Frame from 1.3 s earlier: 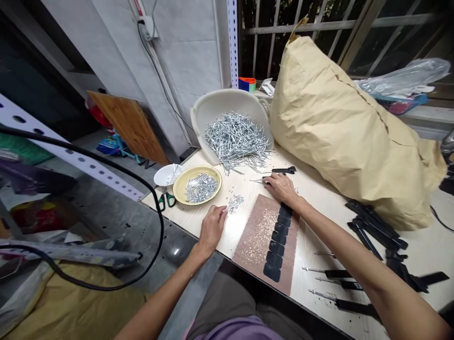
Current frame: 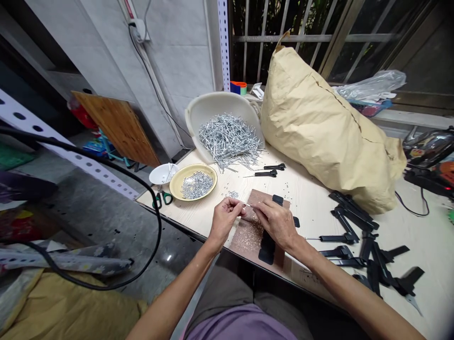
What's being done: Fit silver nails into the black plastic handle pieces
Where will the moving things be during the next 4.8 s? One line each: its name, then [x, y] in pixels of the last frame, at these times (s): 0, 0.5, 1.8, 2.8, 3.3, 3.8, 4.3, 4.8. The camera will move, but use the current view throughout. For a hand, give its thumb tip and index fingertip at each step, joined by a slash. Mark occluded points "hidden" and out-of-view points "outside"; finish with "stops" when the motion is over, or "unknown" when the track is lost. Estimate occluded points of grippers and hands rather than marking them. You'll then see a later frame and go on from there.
black plastic handle with nail: [275, 214] [279, 217] [277, 222] [303, 217] [301, 241] [301, 227] [348, 242] [348, 240]
bunch of black handles fitted with nails: [342, 259] [342, 259] [342, 259] [342, 259] [342, 259] [342, 259] [342, 259] [357, 268]
left hand: [244, 204]/[242, 205] [248, 208]/[247, 206] [251, 210]/[250, 209] [258, 217]/[258, 207] stops
right hand: [257, 210]/[252, 208] [259, 213]/[259, 214] [259, 213]/[259, 217] [288, 217]/[285, 219] [286, 229]/[283, 233] [289, 218]/[287, 222] [334, 237]/[328, 238] [346, 262]/[339, 254]

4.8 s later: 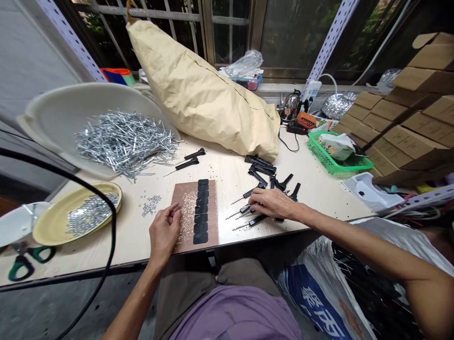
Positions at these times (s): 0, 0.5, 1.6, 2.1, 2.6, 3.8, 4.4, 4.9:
bunch of black handles fitted with nails: [258, 209] [252, 201] [287, 179] [347, 218] [415, 263] hidden hidden hidden
bunch of black plastic handles: [282, 188] [282, 188] [282, 188] [282, 188] [282, 188] [281, 197] [255, 187] [232, 192]
right hand: [253, 209]/[251, 205] [252, 208]/[244, 198] [287, 155]/[288, 156] unknown

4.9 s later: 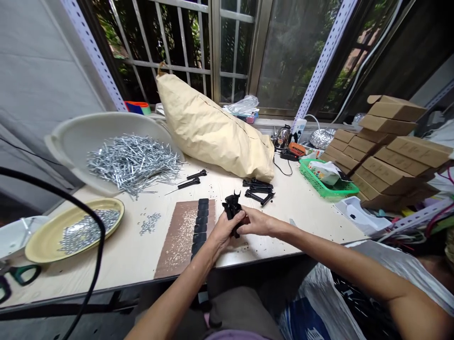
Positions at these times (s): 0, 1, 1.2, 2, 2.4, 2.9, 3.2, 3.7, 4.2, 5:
bunch of black plastic handles: [233, 212] [232, 224] [229, 225] [194, 222] [171, 218] [146, 205] [148, 199] [138, 200] [132, 199] [149, 228]
black plastic handle with nail: [196, 175] [196, 175] [196, 175] [196, 175] [196, 175] [194, 179] [209, 189] [213, 190] [217, 190] [217, 190]
black plastic handle with nail: [189, 183] [189, 183] [189, 183] [189, 183] [189, 183] [190, 186] [208, 192] [213, 193] [217, 195] [217, 195]
black plastic handle piece: [267, 199] [267, 199] [267, 199] [259, 197] [258, 219] stops
silver nail: hidden hidden hidden hidden hidden hidden hidden [166, 180] [174, 176] [158, 203]
left hand: [246, 212]/[244, 210] [248, 228]/[246, 223] [248, 231]/[244, 222] [215, 219]/[212, 207] [188, 217]/[188, 207] [162, 202]/[163, 202] [163, 196]/[164, 196] [154, 197]/[155, 197] [150, 195]/[152, 195] [174, 228]/[170, 221]
right hand: [239, 232]/[234, 218] [237, 219]/[230, 203] [233, 223]/[227, 208] [251, 198]/[252, 196] [191, 217]/[185, 217] [181, 189]/[178, 185] [202, 193]/[197, 191] [166, 180]/[169, 183] [184, 176]/[172, 172] [167, 199]/[161, 198]

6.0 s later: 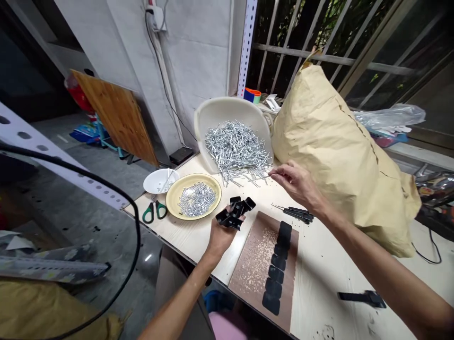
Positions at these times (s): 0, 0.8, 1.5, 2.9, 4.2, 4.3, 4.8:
bunch of black plastic handles: [235, 214] [243, 215] [241, 205] [228, 202] [219, 206] [217, 206] [233, 206]
silver nail: hidden hidden hidden hidden [235, 178] [234, 179] [252, 169]
left hand: [244, 219]/[241, 214] [248, 220]/[245, 218] [246, 213]/[245, 212] [245, 207]/[241, 203] [235, 210]/[232, 207] [235, 208]/[233, 206] [250, 212]/[244, 209]
right hand: [273, 175]/[269, 175] [260, 179]/[261, 184] [274, 176]/[269, 176] [261, 170]/[260, 155] [235, 183]/[236, 177] [236, 184]/[238, 178] [260, 168]/[254, 146]

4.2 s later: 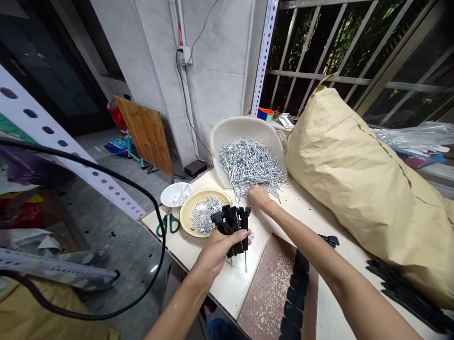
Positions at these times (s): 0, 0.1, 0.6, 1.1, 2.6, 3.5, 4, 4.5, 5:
bunch of black plastic handles: [233, 226] [231, 225] [247, 226] [257, 223] [288, 203] [300, 204] [276, 201] [276, 195] [284, 195]
black plastic handle with nail: hidden hidden hidden hidden hidden [347, 227] [345, 238] [333, 238] [368, 233]
silver nail: [248, 194] [247, 195] [267, 189] [262, 213] hidden hidden hidden hidden hidden
left hand: [249, 231]/[246, 227] [249, 229]/[246, 226] [265, 235]/[258, 231] [267, 237]/[264, 234] [293, 199]/[289, 193] [316, 210]/[303, 190] [296, 207]/[287, 199] [294, 199]/[285, 199] [303, 203]/[289, 199]
right hand: [247, 199]/[249, 193] [249, 200]/[251, 194] [276, 188]/[271, 165] [269, 205]/[266, 192] [296, 213]/[289, 205] [302, 218]/[298, 201] [328, 222]/[320, 224] [330, 238]/[318, 236] [334, 233]/[332, 228]

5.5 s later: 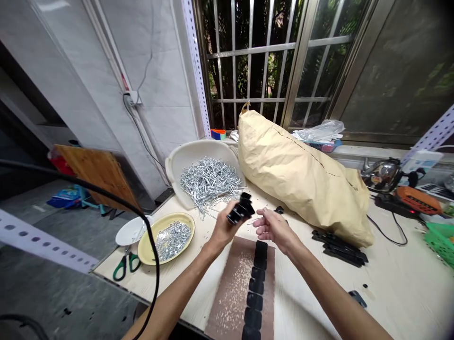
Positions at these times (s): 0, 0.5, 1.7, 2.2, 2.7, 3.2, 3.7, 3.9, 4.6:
bunch of black plastic handles: [240, 210] [264, 231] [268, 222] stops
black plastic handle with nail: hidden hidden [284, 240] [277, 251] [273, 265] [273, 263] [283, 271] [285, 270] [280, 273]
left hand: [250, 217]/[247, 209] [259, 235]/[271, 224] [207, 237]/[212, 236] [219, 233]/[220, 236] [241, 245]/[241, 246] [241, 246]/[241, 246] [247, 252]/[245, 249] [249, 255]/[247, 252] [247, 258]/[246, 256]
right hand: [259, 212]/[256, 215] [263, 204]/[262, 204] [275, 241]/[274, 239] [267, 248]/[260, 242] [254, 256]/[244, 244] [254, 257]/[246, 249] [260, 261]/[256, 258] [262, 261]/[259, 261] [257, 264]/[258, 263]

